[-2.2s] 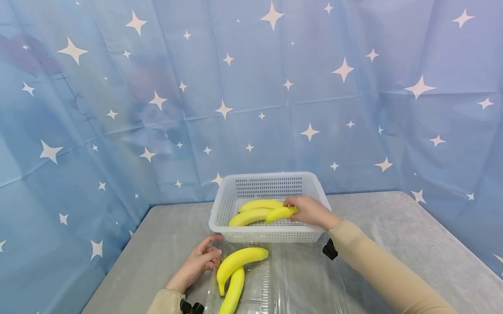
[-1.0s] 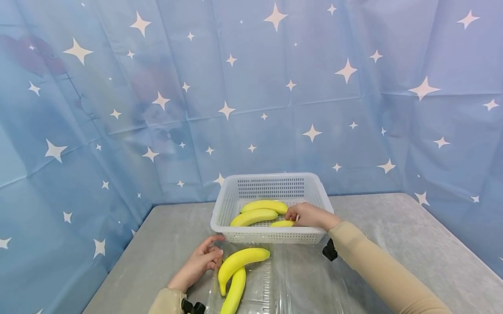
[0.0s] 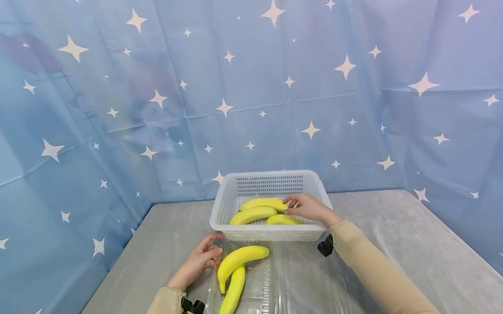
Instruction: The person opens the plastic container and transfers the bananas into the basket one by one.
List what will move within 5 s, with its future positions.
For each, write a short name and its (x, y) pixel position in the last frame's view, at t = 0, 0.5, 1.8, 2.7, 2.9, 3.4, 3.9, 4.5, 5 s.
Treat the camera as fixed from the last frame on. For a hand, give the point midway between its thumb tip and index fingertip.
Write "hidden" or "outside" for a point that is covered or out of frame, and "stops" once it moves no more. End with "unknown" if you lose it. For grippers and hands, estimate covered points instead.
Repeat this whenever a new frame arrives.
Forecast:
right hand: (289, 209) (292, 199) (251, 245) (244, 260) (244, 262) (245, 262) (244, 259) (243, 257) (242, 255)

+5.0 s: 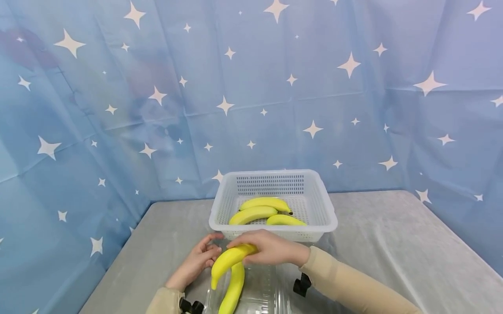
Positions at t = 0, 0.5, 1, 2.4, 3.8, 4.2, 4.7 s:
yellow banana: (236, 254) (237, 258) (238, 255) (235, 250) (233, 240) (235, 236) (237, 233)
right hand: (241, 256) (241, 259) (242, 259) (238, 251) (236, 242) (238, 239) (240, 237)

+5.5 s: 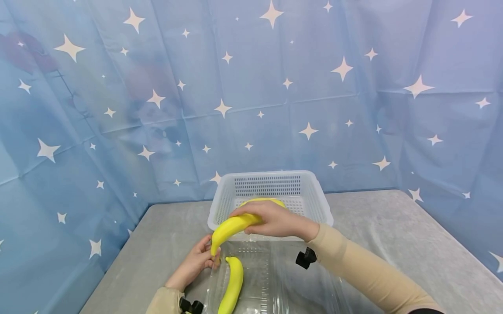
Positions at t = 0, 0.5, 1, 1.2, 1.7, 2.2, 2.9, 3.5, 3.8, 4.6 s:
yellow banana: (241, 222) (246, 212) (249, 204) (251, 198) (256, 192) (258, 188) (262, 185) (266, 185) (272, 182) (283, 179)
right hand: (243, 225) (248, 216) (251, 207) (253, 201) (258, 195) (261, 191) (266, 187) (270, 187) (276, 183) (287, 180)

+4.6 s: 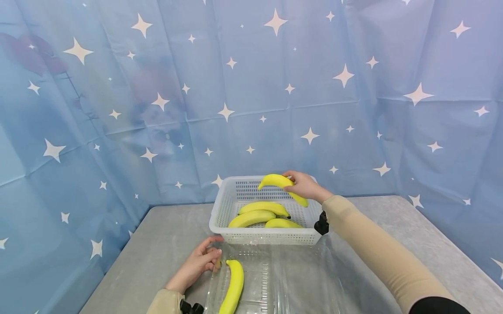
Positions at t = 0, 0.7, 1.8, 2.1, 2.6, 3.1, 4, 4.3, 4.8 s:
yellow banana: (284, 182) (288, 176) (296, 191) (297, 194) (297, 198) (297, 203) stops
right hand: (289, 183) (293, 176) (299, 192) (299, 194) (300, 198) (299, 200) (296, 193) (299, 187) (305, 184)

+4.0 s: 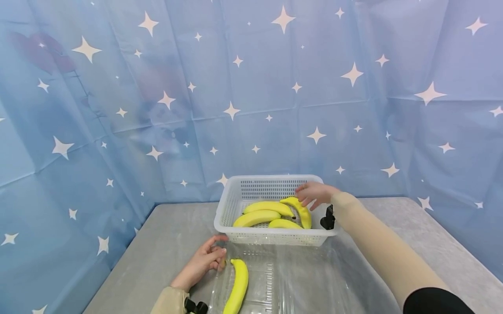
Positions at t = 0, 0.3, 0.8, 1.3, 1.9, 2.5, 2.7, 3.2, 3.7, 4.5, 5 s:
right hand: (302, 194) (305, 187) (311, 184) (315, 189) (287, 230) (248, 273) (248, 275) (245, 290) (246, 293) stops

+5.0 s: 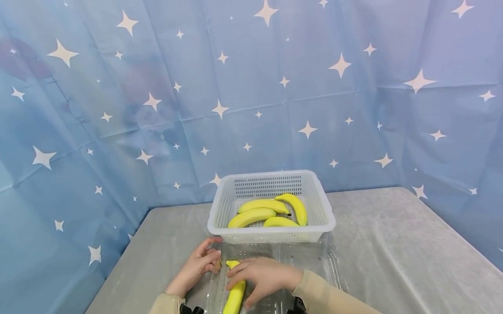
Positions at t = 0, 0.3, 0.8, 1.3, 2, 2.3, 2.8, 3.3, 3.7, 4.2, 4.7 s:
yellow banana: (237, 290) (238, 290) (243, 291) (244, 292) (243, 291) (242, 290) (241, 287) (242, 286) (246, 285) (250, 281) (252, 278)
right hand: (242, 298) (242, 300) (246, 304) (246, 304) (245, 303) (245, 302) (244, 300) (246, 299) (249, 299) (253, 293) (256, 291)

